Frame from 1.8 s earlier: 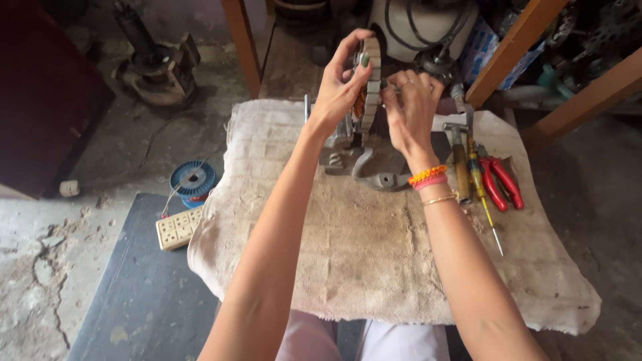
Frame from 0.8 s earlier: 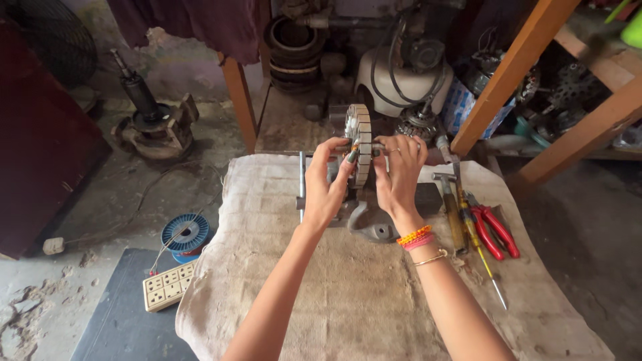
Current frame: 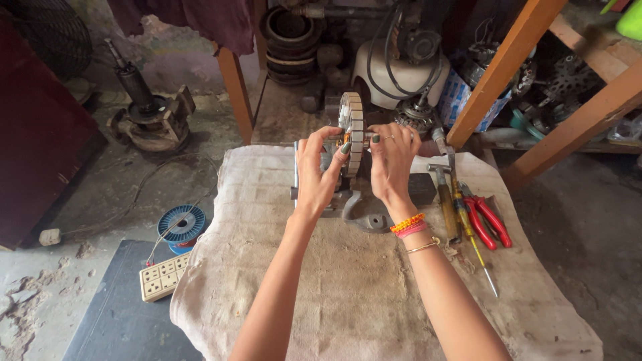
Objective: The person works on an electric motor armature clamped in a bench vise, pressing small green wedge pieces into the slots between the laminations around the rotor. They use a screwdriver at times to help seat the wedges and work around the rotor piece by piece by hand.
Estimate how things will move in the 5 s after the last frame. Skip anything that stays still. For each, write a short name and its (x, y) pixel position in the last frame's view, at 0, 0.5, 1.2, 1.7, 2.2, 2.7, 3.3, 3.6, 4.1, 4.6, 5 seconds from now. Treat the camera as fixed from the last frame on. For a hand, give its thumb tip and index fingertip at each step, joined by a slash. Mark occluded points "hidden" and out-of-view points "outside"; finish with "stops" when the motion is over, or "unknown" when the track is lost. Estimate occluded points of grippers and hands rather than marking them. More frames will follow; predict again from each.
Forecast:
right hand: (375, 137)/(370, 131) (374, 137)/(371, 130) (373, 138)/(369, 131) (370, 138)/(369, 131) (359, 141)/(369, 130) (362, 138)/(369, 130) (361, 138)/(368, 131) (366, 137)/(368, 132) (362, 138)/(368, 132) (369, 134)/(369, 133) (368, 135)/(369, 132)

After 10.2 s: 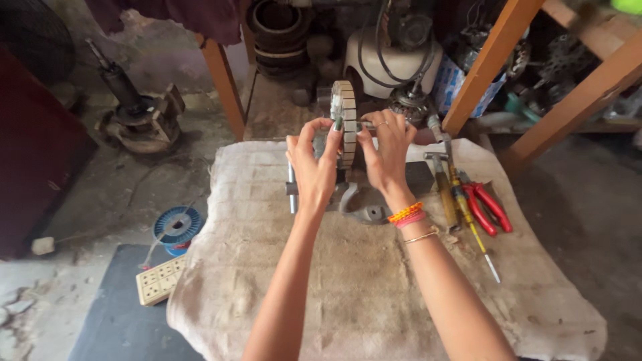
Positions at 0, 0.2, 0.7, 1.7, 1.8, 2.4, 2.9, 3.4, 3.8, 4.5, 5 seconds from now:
thin copper wire: hidden hidden hidden hidden hidden (371, 158) (380, 181) (336, 151) (333, 136) (333, 132) (374, 109)
left hand: (337, 131)/(330, 127) (334, 131)/(327, 125) (338, 130)/(329, 125) (324, 127)/(334, 122) (322, 127)/(335, 123) (349, 178)/(341, 141) (373, 186)/(375, 174) (332, 152)/(343, 150) (304, 144)/(324, 135) (311, 152)/(315, 120) (325, 143)/(318, 116)
right hand: (356, 130)/(362, 123) (356, 128)/(360, 120) (358, 127)/(363, 122) (373, 142)/(376, 120) (367, 164)/(376, 138) (391, 180)/(383, 167) (408, 163)/(391, 139) (391, 155)/(372, 145) (382, 147)/(369, 137) (379, 163)/(366, 140) (415, 105)/(407, 98)

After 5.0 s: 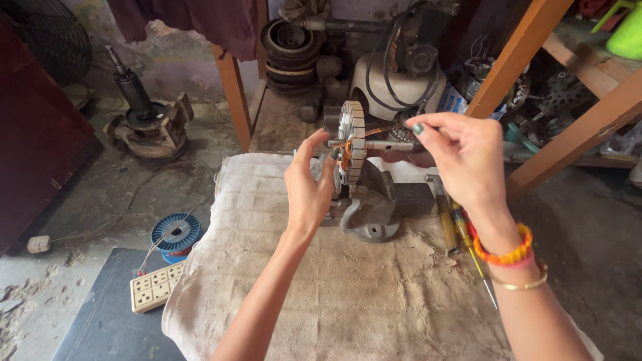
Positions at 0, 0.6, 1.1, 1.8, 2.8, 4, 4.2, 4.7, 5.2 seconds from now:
thin copper wire: (379, 130) (389, 143) (399, 148) (435, 205) (311, 149) (371, 130) (373, 134) (372, 131) (384, 159)
left hand: (330, 159)/(324, 133) (324, 150)/(322, 137) (331, 155)/(333, 133) (391, 204)/(399, 186) (293, 149)/(299, 150) (330, 146)/(328, 144) (329, 135)/(330, 138) (331, 134)/(330, 136) (322, 151)/(321, 131)
right hand: (420, 129)/(412, 122) (426, 146)/(423, 140) (433, 145)/(437, 142) (471, 221)/(474, 217) (406, 170)/(386, 157) (382, 126)/(380, 121) (385, 134)/(386, 131) (391, 138)/(382, 128) (417, 169)/(402, 164)

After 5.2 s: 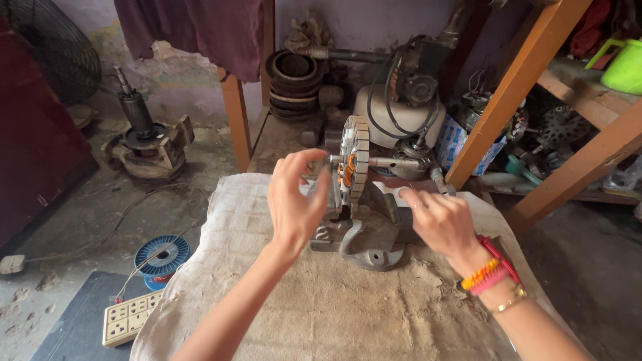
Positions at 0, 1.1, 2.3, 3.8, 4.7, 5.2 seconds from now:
thin copper wire: (385, 185) (363, 166) (331, 155) (390, 210) (322, 155) (348, 162)
left hand: (323, 172)/(323, 151) (331, 175)/(344, 166) (314, 158)/(314, 151) (380, 214)/(379, 204) (304, 153)/(318, 157) (342, 167)/(346, 155)
right hand: (419, 195)/(404, 190) (413, 177)/(382, 166) (398, 142)/(401, 144) (428, 203)/(424, 189) (402, 187)/(377, 160) (354, 175)/(347, 160)

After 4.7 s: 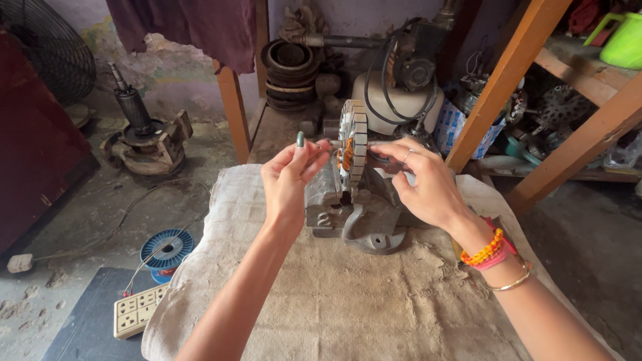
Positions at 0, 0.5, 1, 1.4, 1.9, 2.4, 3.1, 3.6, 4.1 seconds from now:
thin copper wire: (321, 143) (347, 149) (369, 132) (385, 148) (395, 182) (366, 190) (338, 147) (369, 141) (387, 147)
left hand: (303, 142)/(317, 146) (341, 154)/(345, 142) (331, 149)/(339, 128) (330, 160)/(334, 132) (375, 196)/(387, 176) (348, 180)/(363, 166) (328, 151)/(329, 138) (339, 137)/(336, 126) (329, 147)/(330, 130)
right hand: (401, 172)/(376, 146) (353, 161)/(346, 147) (378, 132)/(378, 126) (411, 152)/(403, 148) (404, 190)/(398, 184) (410, 181)/(378, 167) (375, 170)/(365, 163) (384, 144)/(376, 143) (416, 149)/(408, 147)

